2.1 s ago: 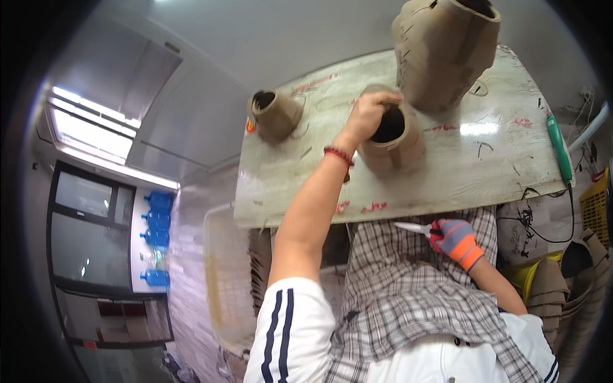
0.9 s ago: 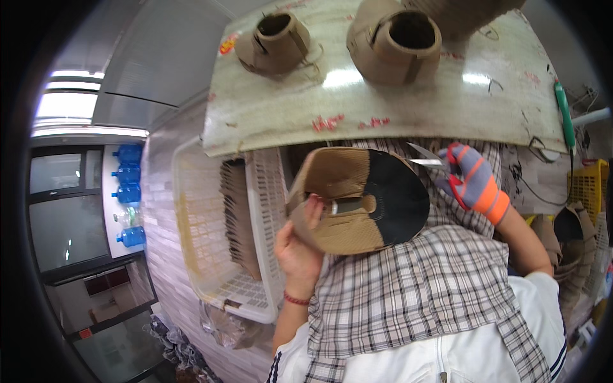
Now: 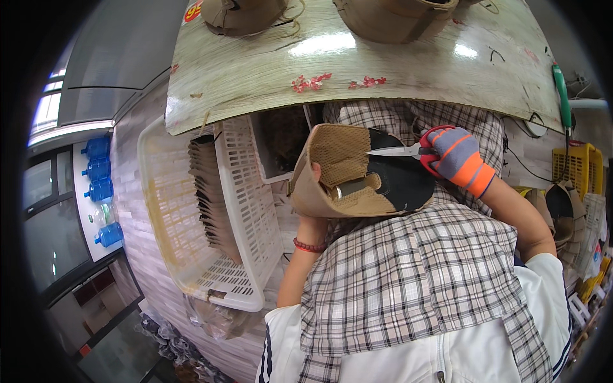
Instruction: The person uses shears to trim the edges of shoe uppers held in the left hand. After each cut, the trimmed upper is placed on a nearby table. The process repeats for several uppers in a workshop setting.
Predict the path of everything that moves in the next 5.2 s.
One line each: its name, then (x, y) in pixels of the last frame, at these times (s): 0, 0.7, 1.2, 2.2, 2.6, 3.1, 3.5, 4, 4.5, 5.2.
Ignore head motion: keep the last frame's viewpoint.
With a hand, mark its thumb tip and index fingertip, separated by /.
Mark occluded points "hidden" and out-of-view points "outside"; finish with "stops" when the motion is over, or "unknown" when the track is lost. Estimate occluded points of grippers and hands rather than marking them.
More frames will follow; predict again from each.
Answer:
red-handled shears: (414, 150) (384, 146) (411, 135) (416, 144) (392, 183) (392, 171) (363, 183) (397, 169) (389, 177) (368, 186)
tan shoe upper: (359, 172) (358, 176) (359, 177) (344, 175) (342, 184) (344, 183) (341, 184) (347, 184) (346, 186) (341, 186)
left hand: (314, 164)/(316, 150) (304, 163)/(314, 149) (304, 163)/(314, 149) (312, 172)/(308, 162) (319, 207)/(313, 191) (318, 212)/(318, 197) (315, 210)/(320, 199) (321, 212)/(319, 195) stops
right hand: (428, 161)/(429, 146) (401, 150)/(397, 133) (423, 142)/(425, 128) (425, 155)/(425, 139) (406, 190)/(405, 173) (407, 179)/(407, 162) (382, 181)/(377, 170) (409, 192)/(409, 154) (405, 197)/(410, 169) (382, 216)/(393, 177)

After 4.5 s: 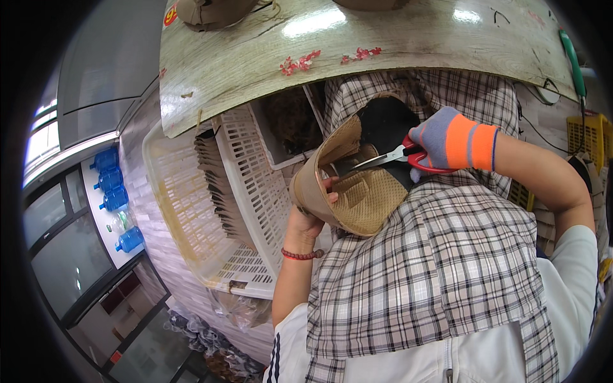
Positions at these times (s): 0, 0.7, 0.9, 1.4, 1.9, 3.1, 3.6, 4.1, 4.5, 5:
red-handled shears: (398, 153) (376, 166) (367, 168) (387, 155) (364, 144) (396, 155) (451, 128) (448, 118) (448, 114) (440, 114)
tan shoe upper: (355, 166) (350, 166) (348, 165) (350, 165) (348, 161) (351, 159) (292, 149) outside outside outside
left hand: (334, 198)/(330, 179) (332, 199)/(328, 180) (331, 199)/(328, 180) (313, 176)/(313, 165) (297, 152)/(299, 134) (317, 143)/(313, 124) (259, 168)/(247, 141) unknown
right hand: (417, 175)/(420, 143) (393, 197)/(402, 154) (390, 194)/(400, 156) (397, 179)/(421, 161) (360, 158)/(408, 159) (396, 154)/(428, 181) (466, 130)/(459, 165) (465, 120)/(445, 151) (465, 118)/(442, 151) (455, 122)/(441, 148)

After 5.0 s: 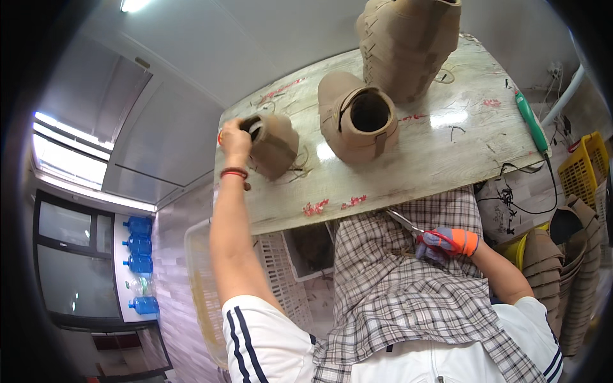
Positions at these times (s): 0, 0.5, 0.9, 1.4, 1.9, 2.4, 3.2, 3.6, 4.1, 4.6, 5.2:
red-handled shears: (418, 231) (422, 220) (395, 246) (398, 239) (360, 251) (360, 252) (374, 267) (366, 277) (375, 268) (388, 275) (398, 262)
tan shoe upper: (269, 145) (340, 264) (361, 268) (365, 266) (362, 270) (361, 272) (355, 277) (358, 282) (361, 282) stops
left hand: (238, 131)/(242, 119) (309, 283)/(309, 257) (346, 283)/(332, 265) (344, 283)/(331, 268) (322, 271)/(333, 261) (321, 270)/(333, 260) (328, 300)/(332, 297) (334, 303)/(340, 295) (336, 303)/(340, 294) (337, 300)/(338, 286) (339, 303)/(337, 288)
right hand: (426, 236)/(422, 257) (424, 243)/(429, 219) (407, 246)/(405, 234) (413, 242)/(410, 230) (374, 249)/(368, 239) (377, 248)/(370, 239) (390, 267)/(386, 255) (383, 273)/(375, 265) (390, 268)/(387, 259) (401, 275)/(398, 264) (409, 268)/(406, 256)

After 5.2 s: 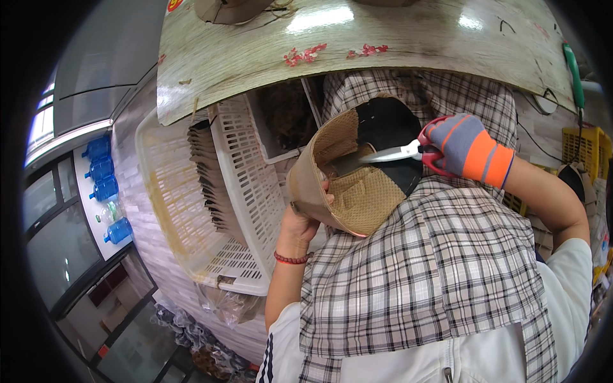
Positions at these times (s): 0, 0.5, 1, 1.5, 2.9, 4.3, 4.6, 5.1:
red-handled shears: (413, 150) (371, 165) (369, 168) (385, 152) (373, 160) (398, 151) (401, 136) (392, 132)
tan shoe upper: (353, 167) (346, 167) (346, 169) (350, 166) (341, 166) (347, 161) (348, 145) (351, 146)
left hand: (327, 200)/(322, 178) (329, 200)/(330, 182) (329, 200)/(327, 183) (300, 173)/(310, 161) (321, 191)/(320, 181) (321, 166)/(317, 153) (315, 131)/(319, 118) (321, 132)/(323, 120)
right hand: (427, 161)/(424, 144) (391, 192)/(396, 152) (389, 185)/(403, 156) (396, 167)/(425, 159) (399, 170)/(405, 151) (401, 165)/(427, 172) (414, 116)/(428, 170) (398, 137)/(422, 153)

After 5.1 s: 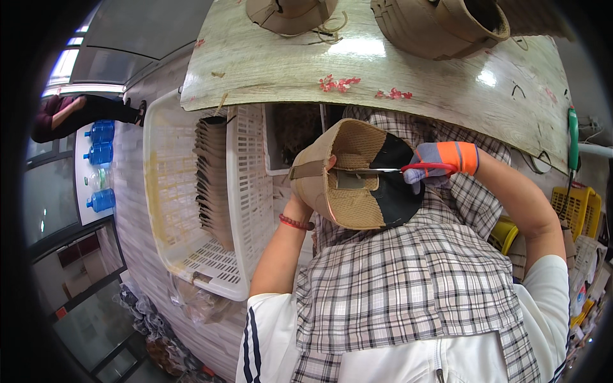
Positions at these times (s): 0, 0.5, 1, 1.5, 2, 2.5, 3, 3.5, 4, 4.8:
red-handled shears: (397, 170) (447, 178) (446, 164) (447, 161) (467, 165) (414, 168) (409, 164) (380, 153) (380, 154) (419, 168)
tan shoe upper: (355, 175) (258, 166) (458, 8) (427, 47) stops
tan shoe upper: (291, 13) (291, 13) (291, 13) (294, 7) (285, 81) (360, 183) stops
left hand: (333, 157)/(336, 146) (235, 154)/(247, 132) outside outside (220, 119)/(240, 96) (318, 180)/(319, 165) (320, 163)/(327, 150) (322, 163)/(329, 152) (325, 165)/(329, 151) (319, 166)/(325, 156)
right hand: (404, 176)/(420, 194) (459, 192)/(443, 200) (456, 174)/(436, 191) (456, 176)/(436, 187) (464, 193)/(467, 175) (429, 175)/(431, 160) (427, 175)/(427, 157) (402, 157)/(399, 143) (400, 159)/(398, 143) (435, 171)/(431, 142)

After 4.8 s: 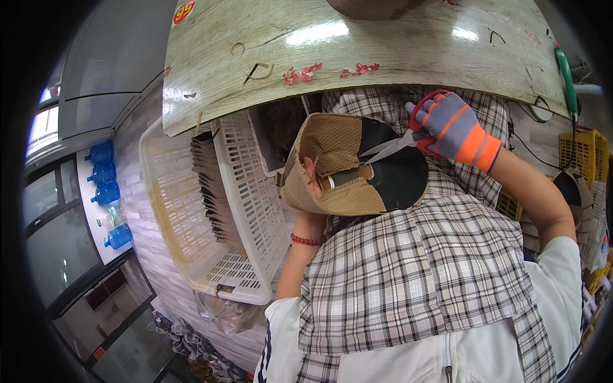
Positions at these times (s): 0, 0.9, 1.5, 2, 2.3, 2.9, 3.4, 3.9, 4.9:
red-handled shears: (407, 140) (392, 168) (398, 166) (368, 169) (368, 169) (370, 166) (397, 153) (386, 163) (366, 171)
tan shoe upper: (353, 166) (347, 174) (346, 176) (343, 175) (344, 175) (345, 175) (348, 175) (346, 175) (343, 174)
left hand: (307, 160)/(312, 148) (300, 178)/(299, 163) (324, 209)/(319, 195) (321, 205)/(320, 191) (322, 205)/(323, 191) (322, 205)/(321, 191) (325, 205)/(322, 187) stops
right hand: (425, 139)/(414, 110) (405, 174)/(404, 155) (418, 172)/(417, 155) (387, 170)/(390, 154) (385, 169)/(388, 154) (393, 178)/(396, 166) (411, 178)/(409, 137) (399, 194)/(409, 155) (376, 200)/(402, 169)

